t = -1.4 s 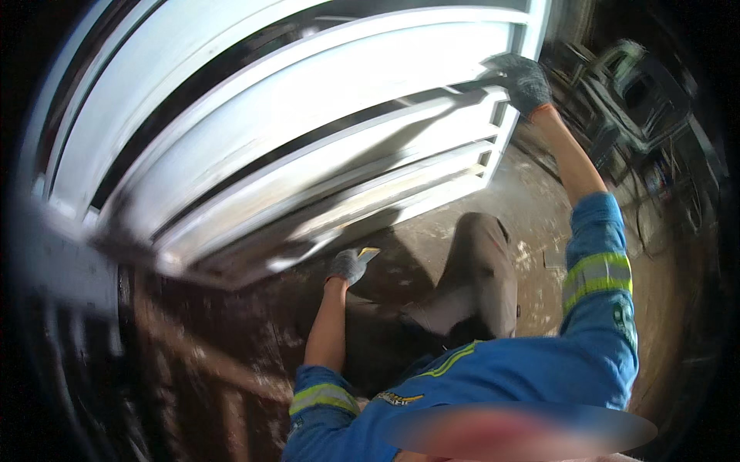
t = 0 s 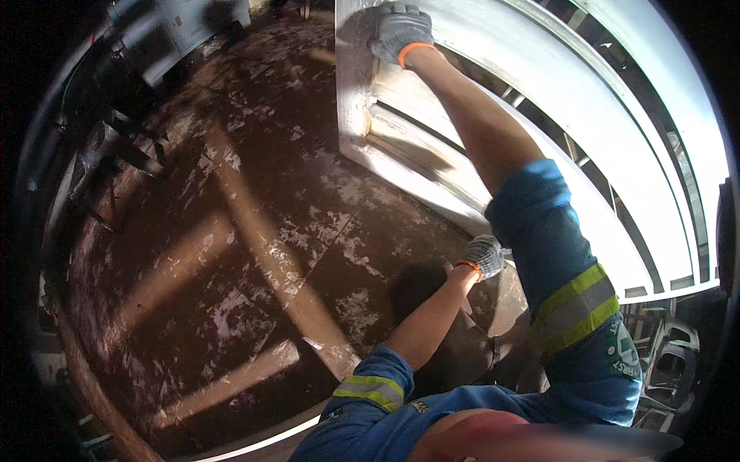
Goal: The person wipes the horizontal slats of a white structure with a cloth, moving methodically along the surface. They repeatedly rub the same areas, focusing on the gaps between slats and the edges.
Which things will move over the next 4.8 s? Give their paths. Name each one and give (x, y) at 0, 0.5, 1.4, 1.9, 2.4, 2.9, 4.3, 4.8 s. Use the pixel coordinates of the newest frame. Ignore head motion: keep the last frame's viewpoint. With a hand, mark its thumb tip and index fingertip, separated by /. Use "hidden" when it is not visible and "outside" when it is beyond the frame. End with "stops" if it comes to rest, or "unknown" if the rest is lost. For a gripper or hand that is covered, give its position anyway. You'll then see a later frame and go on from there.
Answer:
small folded sanding cloth: hidden (481, 222) (582, 155) (462, 51) (481, 60) (448, 46) hidden hidden
left hand: (495, 254)/(491, 249) (475, 224)/(477, 221) (570, 150)/(580, 138) (462, 58)/(468, 55) (477, 61)/(481, 56) (444, 49)/(436, 44) (559, 110)/(556, 108) (577, 124)/(577, 122)
right hand: (370, 39)/(380, 21) (367, 51)/(373, 48) (608, 215)/(609, 217) (607, 218)/(610, 223) (611, 216)/(611, 218) (609, 217)/(609, 220) (613, 218)/(618, 213) (605, 218)/(612, 208)

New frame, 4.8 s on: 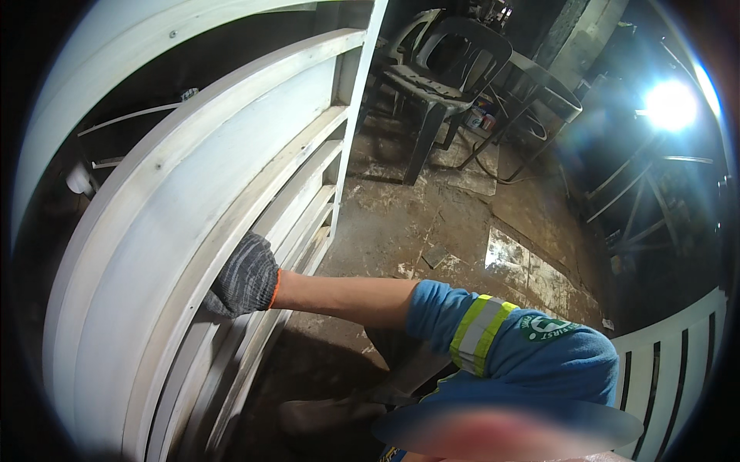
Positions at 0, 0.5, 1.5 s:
left hand: (117, 442)/(110, 427) (116, 427)/(107, 407) unknown
right hand: (206, 296)/(191, 266) (207, 296)/(191, 263) (191, 335)/(156, 298)

